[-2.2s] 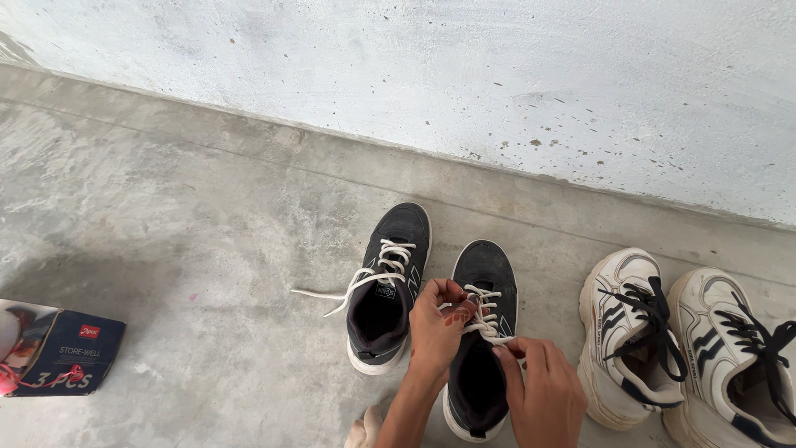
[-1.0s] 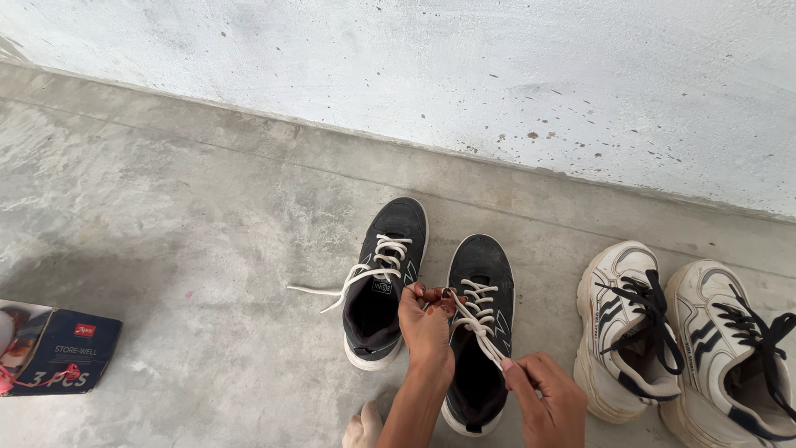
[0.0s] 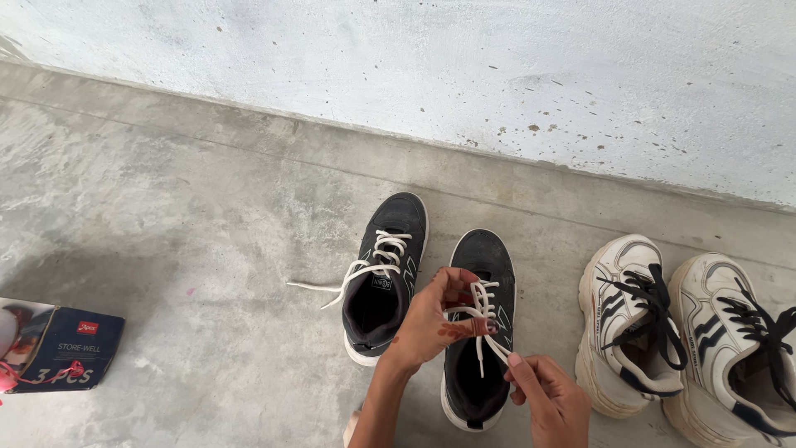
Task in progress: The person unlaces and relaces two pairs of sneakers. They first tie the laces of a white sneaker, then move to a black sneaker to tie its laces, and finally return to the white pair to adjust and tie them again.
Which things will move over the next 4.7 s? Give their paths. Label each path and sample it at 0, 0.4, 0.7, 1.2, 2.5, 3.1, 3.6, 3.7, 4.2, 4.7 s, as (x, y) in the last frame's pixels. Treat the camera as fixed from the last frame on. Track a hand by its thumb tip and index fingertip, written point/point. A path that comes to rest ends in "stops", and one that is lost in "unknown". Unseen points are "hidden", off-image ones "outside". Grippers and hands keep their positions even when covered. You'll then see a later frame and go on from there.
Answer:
left hand: (491, 328)/(474, 285) (490, 326)/(476, 286) (489, 323)/(476, 285) (492, 317)/(477, 288) (498, 317)/(502, 310) (468, 310)/(469, 315) (472, 310)/(467, 314) (472, 310)/(466, 315) (475, 305)/(465, 315) (478, 295)/(470, 286)
right hand: (518, 357)/(510, 376) (495, 342)/(496, 361) (490, 339)/(495, 372) (496, 345)/(496, 380) (497, 354)/(505, 391) (492, 359)/(501, 389) (493, 361)/(502, 392) (493, 362)/(501, 393) (490, 363)/(502, 395) (490, 369)/(493, 404)

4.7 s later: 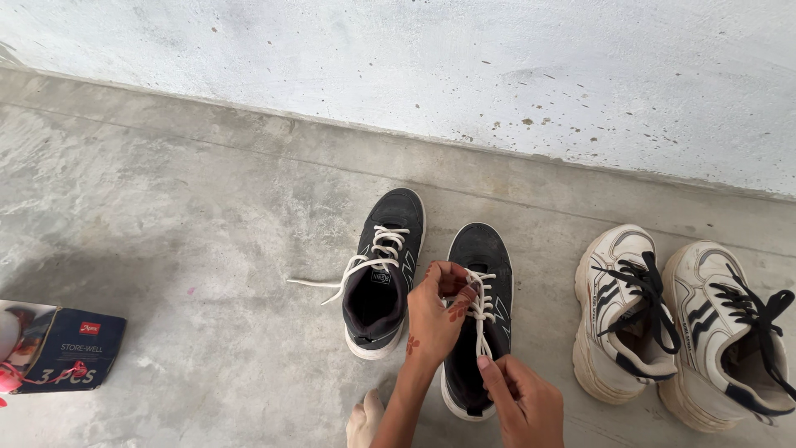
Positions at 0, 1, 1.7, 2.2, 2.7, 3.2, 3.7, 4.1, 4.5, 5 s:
black sneaker with white laces: (476, 320) (448, 307) stops
left hand: (472, 286)/(464, 277) (365, 279)/(370, 245) (385, 269)/(377, 258) (370, 255)/(373, 250) (378, 257)/(381, 248) (379, 272)/(393, 248) (379, 273)/(381, 252) (381, 273)/(388, 244) (374, 273)/(384, 259) (379, 272)/(380, 265)
right hand: (486, 358)/(490, 391) (393, 320)/(399, 286) (399, 280)/(402, 244) (401, 277)/(408, 244) (392, 286)/(395, 254) (386, 286)/(383, 267) (388, 286)/(382, 266) (406, 268)/(392, 263) (404, 275)/(390, 268) (401, 286)/(389, 281)

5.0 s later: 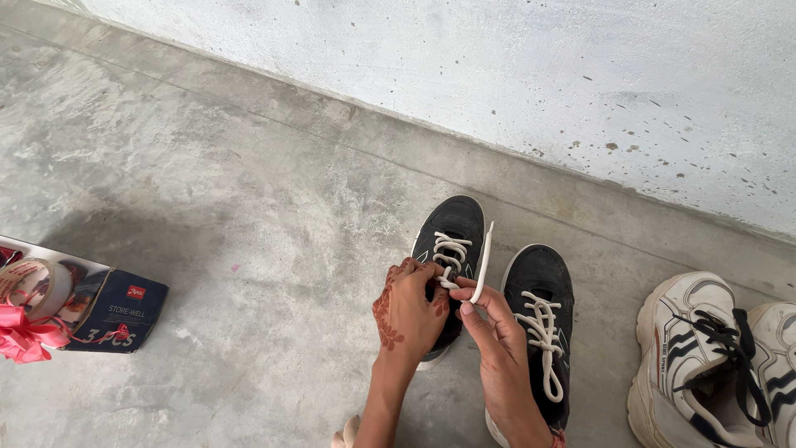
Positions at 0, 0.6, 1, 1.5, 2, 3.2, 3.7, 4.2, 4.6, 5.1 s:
left hand: (440, 285)/(442, 277) (400, 249)/(408, 251) (378, 250)/(384, 254) (371, 256)/(377, 256) (362, 257)/(368, 257) (354, 258)/(360, 258) (411, 276)/(426, 240) (424, 291)/(426, 265) (407, 290)/(404, 271) (428, 264)/(425, 293)
right hand: (469, 306)/(452, 297) (502, 301)/(492, 291) (533, 295)/(517, 287) (558, 300)/(551, 293) (561, 308)/(561, 301) (572, 321)/(572, 316) (528, 301)/(532, 288) (470, 306)/(472, 296) (486, 299)/(492, 300) (496, 294)/(477, 298)

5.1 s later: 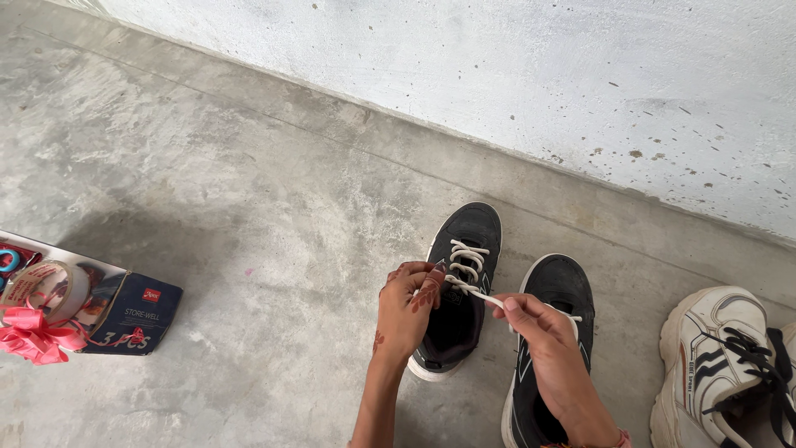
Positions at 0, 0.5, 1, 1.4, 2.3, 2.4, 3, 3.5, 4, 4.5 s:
left hand: (441, 271)/(437, 300) (441, 269)/(454, 263) (448, 273)/(454, 262) (465, 278)/(463, 266) (450, 287)/(464, 269) (451, 287)/(462, 269) (448, 281)/(438, 241) (451, 284)/(440, 245) (446, 287)/(445, 249) (444, 287)/(446, 275)
right hand: (510, 302)/(489, 306) (521, 274)/(504, 274) (502, 269)/(487, 266) (482, 276)/(476, 265) (464, 286)/(459, 268) (462, 286)/(456, 269) (471, 278)/(460, 266) (463, 284)/(460, 271) (474, 279)/(473, 263) (467, 297)/(458, 287)

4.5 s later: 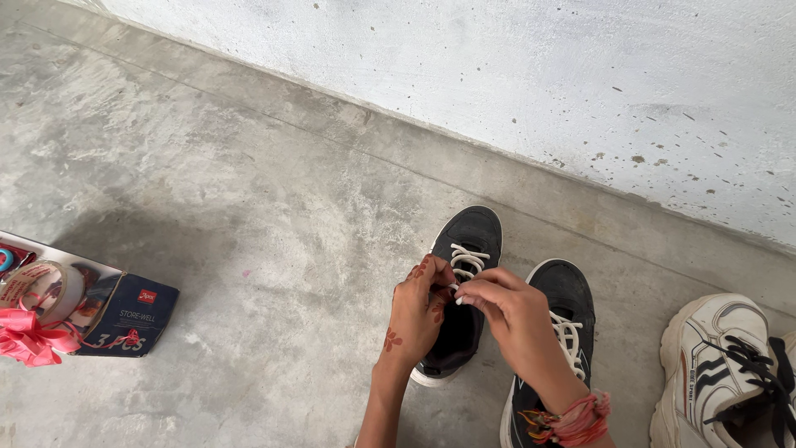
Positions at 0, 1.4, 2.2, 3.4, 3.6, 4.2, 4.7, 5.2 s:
black sneaker with white laces: (552, 356) (552, 356) (552, 356) (552, 356) (552, 365) (558, 356) (598, 288) (594, 278)
black sneaker with white laces: (456, 295) (458, 292) (459, 293) (456, 298) (455, 296) (475, 294) (500, 241) (503, 241)
left hand: (446, 290)/(447, 278) (461, 278)/(461, 270) (444, 259)/(441, 244) (429, 331)/(431, 272) (424, 327)/(424, 275) (435, 311)/(446, 266) (468, 258)/(472, 217) (479, 253)/(478, 220)
right hand: (468, 300)/(460, 289) (475, 306)/(474, 291) (468, 320)/(493, 329) (556, 413)/(605, 350) (553, 403)/(592, 368) (581, 370)/(588, 343) (619, 298)/(630, 268) (610, 288)/(624, 261)

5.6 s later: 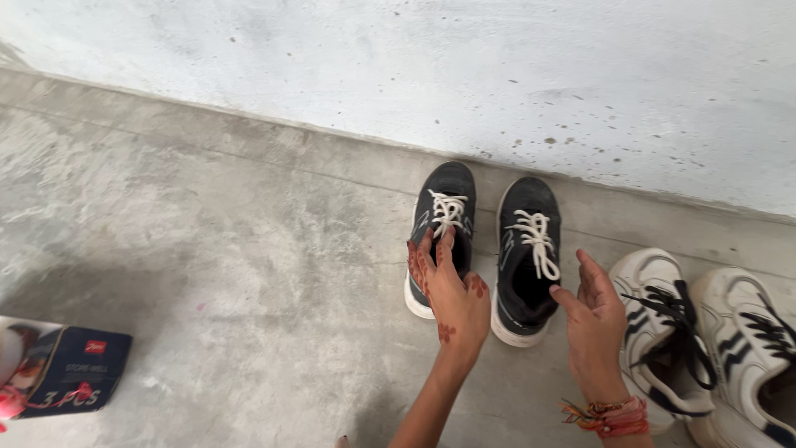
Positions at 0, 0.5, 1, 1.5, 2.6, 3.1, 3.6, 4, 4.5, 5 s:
left hand: (467, 281)/(449, 230) (637, 398)/(650, 355) (675, 411)/(696, 380) (739, 403)/(753, 364) (786, 384)/(766, 371) outside/(788, 377) outside (791, 403)/outside (763, 444)/(795, 393) (750, 402)/(764, 392)
right hand: (555, 289)/(579, 252) (673, 373)/(687, 347) (750, 410)/(760, 393) outside outside outside outside outside outside outside

